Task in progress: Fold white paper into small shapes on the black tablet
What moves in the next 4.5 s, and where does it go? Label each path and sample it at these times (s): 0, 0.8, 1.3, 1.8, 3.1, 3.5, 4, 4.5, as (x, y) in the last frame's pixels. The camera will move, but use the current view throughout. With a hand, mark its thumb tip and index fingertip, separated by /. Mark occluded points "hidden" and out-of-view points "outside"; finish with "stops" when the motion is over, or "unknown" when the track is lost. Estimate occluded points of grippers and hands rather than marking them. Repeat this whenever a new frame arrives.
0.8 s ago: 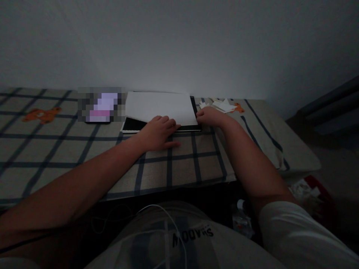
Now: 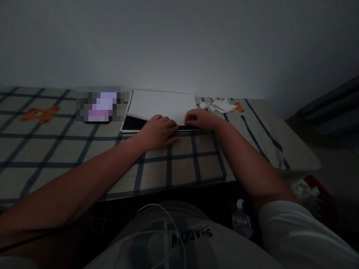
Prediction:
left hand: (178, 138)/(177, 129) (179, 138)/(177, 129) (179, 139)/(180, 128) (181, 138)/(178, 127) (171, 132)/(171, 129) (170, 132)/(172, 130) (170, 131)/(172, 127) (173, 131)/(169, 130)
right hand: (186, 124)/(187, 125) (186, 125)/(182, 127) (190, 126)/(187, 129) (187, 124)/(183, 126) (181, 126)/(178, 128) stops

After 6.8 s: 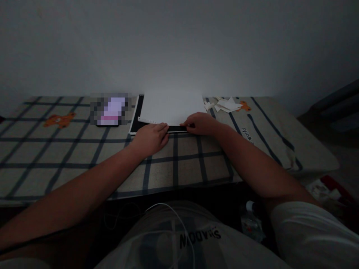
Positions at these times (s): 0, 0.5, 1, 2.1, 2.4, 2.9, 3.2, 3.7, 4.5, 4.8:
right hand: (187, 128)/(181, 127) (185, 128)/(181, 126) (183, 129)/(175, 127) (187, 125)/(182, 127) (190, 124)/(185, 126) (186, 126)/(181, 128) (181, 126)/(178, 128) (180, 127)/(175, 127) (184, 128)/(175, 126) (183, 128)/(175, 126)

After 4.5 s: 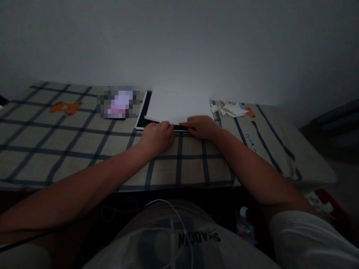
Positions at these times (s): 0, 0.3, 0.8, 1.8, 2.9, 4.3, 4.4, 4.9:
left hand: (174, 132)/(171, 130) (173, 133)/(170, 128) (172, 133)/(168, 130) (170, 137)/(169, 124) (168, 135)/(168, 125) (168, 136)/(164, 124) (168, 136)/(164, 124) (169, 136)/(167, 124)

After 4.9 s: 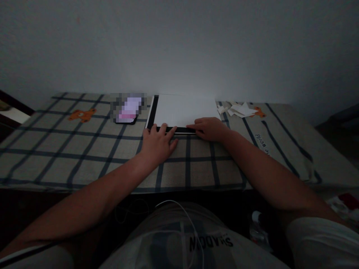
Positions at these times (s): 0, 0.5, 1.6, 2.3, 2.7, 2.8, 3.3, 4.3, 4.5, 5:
left hand: (177, 139)/(175, 127) (178, 139)/(174, 127) (181, 140)/(182, 133) (176, 139)/(179, 129) (173, 139)/(175, 128) (172, 139)/(173, 128) (165, 139)/(166, 128) (160, 139)/(153, 130) (158, 137)/(153, 130) (161, 140)/(168, 128)

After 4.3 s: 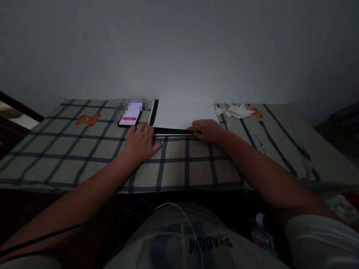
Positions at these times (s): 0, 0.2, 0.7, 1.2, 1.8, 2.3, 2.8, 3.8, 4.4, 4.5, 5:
white paper sheet: (186, 113) (186, 113) (185, 114) (185, 114) (179, 116) (178, 113) (195, 117) (197, 128) stops
left hand: (161, 141)/(154, 132) (159, 139)/(154, 132) (162, 142)/(168, 130) (174, 135)/(172, 131) (182, 138)/(179, 137) (178, 129)/(179, 130) (189, 116)/(190, 117) (168, 102)/(169, 104) (173, 107)/(174, 109) stops
right hand: (194, 133)/(186, 131) (194, 132)/(186, 131) (196, 132)/(189, 131) (203, 127)/(204, 130) (199, 129)/(196, 128) (196, 130)/(194, 128) (194, 127)/(199, 132) (183, 112)/(179, 113) (175, 108)/(178, 108) stops

